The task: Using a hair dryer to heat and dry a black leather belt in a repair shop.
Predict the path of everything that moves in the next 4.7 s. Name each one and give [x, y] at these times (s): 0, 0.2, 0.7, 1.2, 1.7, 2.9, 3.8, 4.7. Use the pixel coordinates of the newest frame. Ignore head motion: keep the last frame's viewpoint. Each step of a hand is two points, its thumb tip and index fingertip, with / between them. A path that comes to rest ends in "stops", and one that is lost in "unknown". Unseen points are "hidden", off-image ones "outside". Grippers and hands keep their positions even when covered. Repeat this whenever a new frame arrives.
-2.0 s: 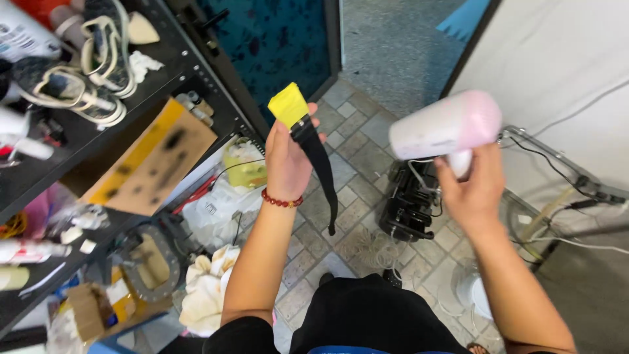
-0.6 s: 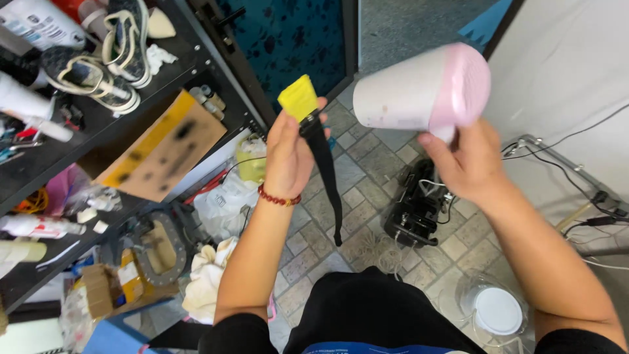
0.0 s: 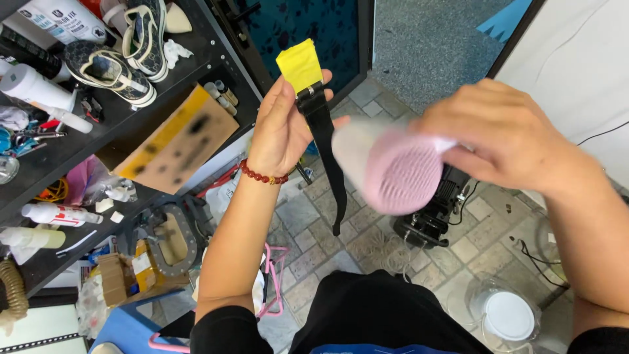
pink and white hair dryer: [391, 165] [412, 95] [364, 124] [339, 124] [329, 108] [321, 145] [322, 184] [268, 98]
black leather belt with yellow-taped buckle: [324, 138] [315, 134] [297, 116] [325, 180] [316, 160] [284, 166] [249, 149] [283, 173]
left hand: [283, 84]/[309, 67] [268, 73]/[300, 61] [250, 48]/[284, 38] [268, 59]/[304, 48] [273, 96]/[298, 88] [215, 130]/[236, 98] [192, 144]/[220, 107] [215, 110]/[255, 92]
right hand: [434, 148]/[422, 124] [447, 119]/[443, 84] [418, 102]/[401, 73] [387, 108]/[375, 75] [371, 124]/[354, 104] [343, 171]/[339, 140] [338, 192]/[336, 168] [329, 120]/[303, 78]

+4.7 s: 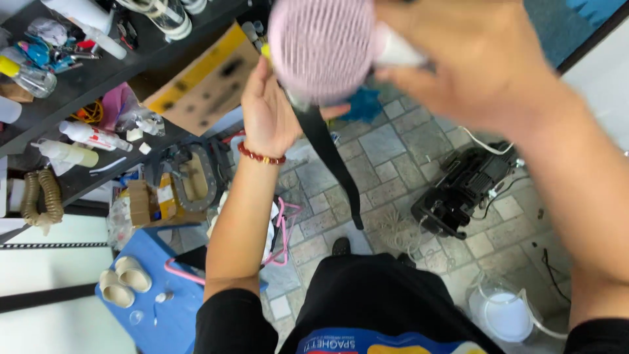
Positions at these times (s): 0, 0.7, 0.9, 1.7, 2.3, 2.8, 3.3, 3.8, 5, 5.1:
pink and white hair dryer: [324, 47] [347, 111] [376, 22] [376, 36] [355, 167] [347, 94] [338, 81] [360, 38] [429, 60] [385, 117]
black leather belt with yellow-taped buckle: [319, 136] [279, 50] [294, 78] [309, 93] [290, 67] [283, 34] outside [318, 110] [319, 102] [316, 109]
left hand: [259, 54]/[304, 39] outside outside outside outside unknown
right hand: [388, 84]/[372, 27] [405, 96]/[382, 63] [415, 65]/[411, 29] [411, 74]/[407, 47] [404, 134]/[380, 131] [398, 75]/[380, 81] [425, 47]/[390, 24] [444, 26]/outside [397, 118]/[365, 104] [366, 153]/[333, 145]

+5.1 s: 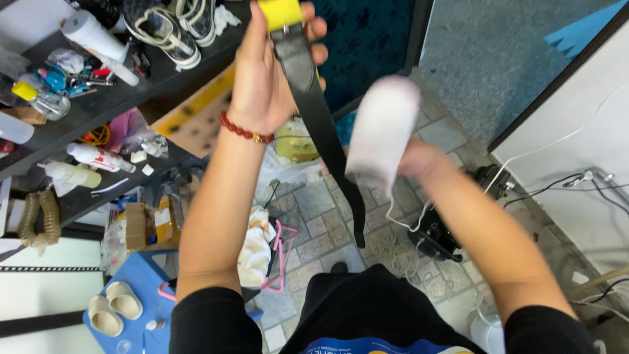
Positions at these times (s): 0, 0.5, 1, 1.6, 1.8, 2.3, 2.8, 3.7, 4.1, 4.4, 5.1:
pink and white hair dryer: [383, 133] [359, 160] [341, 110] [338, 120] [333, 81] [344, 38] [354, 58] [356, 100] [360, 123] [366, 148] [364, 106]
black leather belt with yellow-taped buckle: [319, 123] [324, 158] [333, 164] [332, 175] [326, 156] [331, 139] [335, 141] [340, 160] [332, 151] [322, 127] [332, 161]
left hand: [251, 8]/[309, 15] [286, 138]/[324, 126] [286, 146]/[338, 132] [277, 116]/[328, 115] [274, 105]/[326, 102] [301, 113]/[329, 101] [320, 139]/[338, 122] [304, 99]/[324, 84] [299, 94]/[321, 83] [297, 97]/[321, 94] [304, 118]/[322, 117]
right hand: [366, 166]/[334, 158] [368, 190]/[357, 185] [366, 126]/[366, 105] [365, 131]/[364, 103] [363, 107]/[369, 82] [359, 80]/[367, 46] [376, 100]/[379, 65] [390, 99]/[388, 83] [396, 122]/[386, 104] [390, 139]/[386, 117] [391, 130]/[392, 106]

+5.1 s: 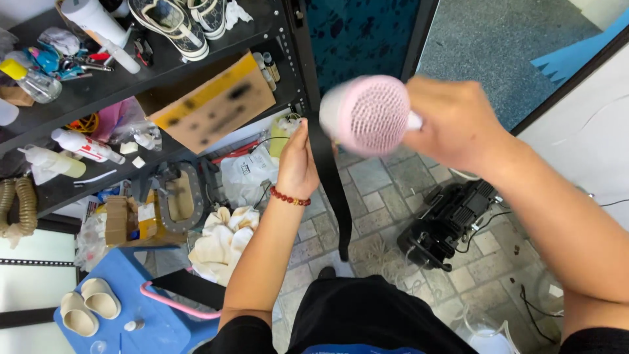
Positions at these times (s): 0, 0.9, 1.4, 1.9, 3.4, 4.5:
pink and white hair dryer: [367, 115] [353, 137] [350, 100] [348, 192] [389, 59] [377, 201]
black leather belt with yellow-taped buckle: [327, 167] [322, 177] [326, 170] [319, 135] [344, 172] [334, 128]
left hand: [302, 123]/[320, 124] [261, 95]/[322, 81] [254, 90]/[321, 85] [255, 88]/[320, 85] [331, 160]/[347, 136] [274, 94]/[324, 76]
right hand: [391, 140]/[394, 117] [386, 118]/[392, 94] [380, 119]/[378, 92] [383, 175]/[366, 150] [405, 99]/[408, 82] [411, 173]/[391, 164]

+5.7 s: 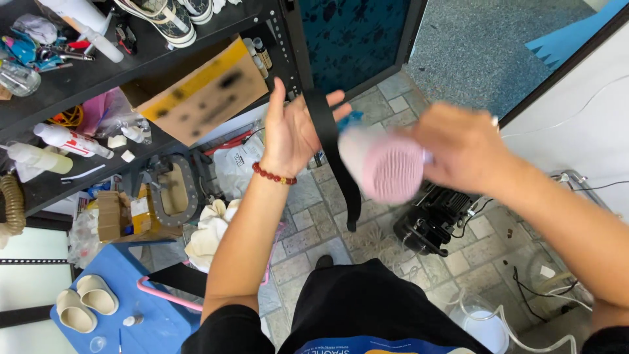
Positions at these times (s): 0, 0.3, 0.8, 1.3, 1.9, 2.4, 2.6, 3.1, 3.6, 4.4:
pink and white hair dryer: [383, 164] [390, 155] [407, 138] [388, 170] [381, 182] [360, 158] [368, 167] [370, 169] [351, 163] [348, 90]
black leather belt with yellow-taped buckle: [327, 138] [331, 148] [326, 118] [322, 128] [325, 119] [314, 110] [311, 129] [323, 130] [317, 95] [330, 148]
left hand: [273, 80]/[329, 86] [296, 104]/[328, 101] [315, 117]/[301, 64] [292, 89]/[308, 81] [297, 103]/[307, 68] [282, 80]/[316, 78] [283, 84]/[318, 93] [289, 112]/[325, 106] [292, 100]/[305, 67] [271, 76]/[298, 59]
right hand: [399, 154]/[404, 138] [401, 158]/[405, 137] [418, 145]/[434, 131] [403, 163]/[404, 140] [396, 169]/[394, 148] [387, 153]/[376, 128] [394, 159]/[384, 135] [389, 158]/[388, 139] [376, 155]/[370, 126] [377, 112]/[389, 95]

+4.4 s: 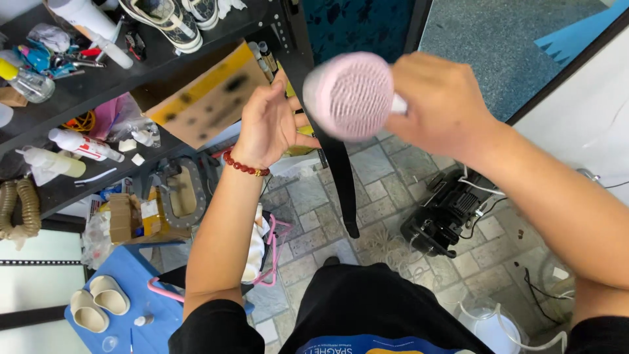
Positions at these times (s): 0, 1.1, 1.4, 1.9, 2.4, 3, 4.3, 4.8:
pink and white hair dryer: [350, 96] [328, 168] [341, 217] [326, 72] [354, 232] [345, 147] [361, 124] [360, 173]
black leather belt with yellow-taped buckle: [334, 152] [303, 112] [309, 129] [313, 148] [294, 130] [299, 151] [325, 160] [320, 162]
left hand: [276, 83]/[302, 66] [264, 90]/[305, 86] [269, 102]/[310, 97] [271, 118]/[310, 100] [256, 112]/[289, 91] [271, 116]/[290, 100] [294, 147]/[318, 120] [294, 126]/[321, 114]
right hand: [379, 117]/[390, 101] [367, 147]/[354, 116] [381, 179]/[359, 161] [358, 93]/[360, 68] [375, 200]/[360, 188] [361, 153]/[373, 139] [385, 155]/[389, 134] [386, 168]/[376, 149]

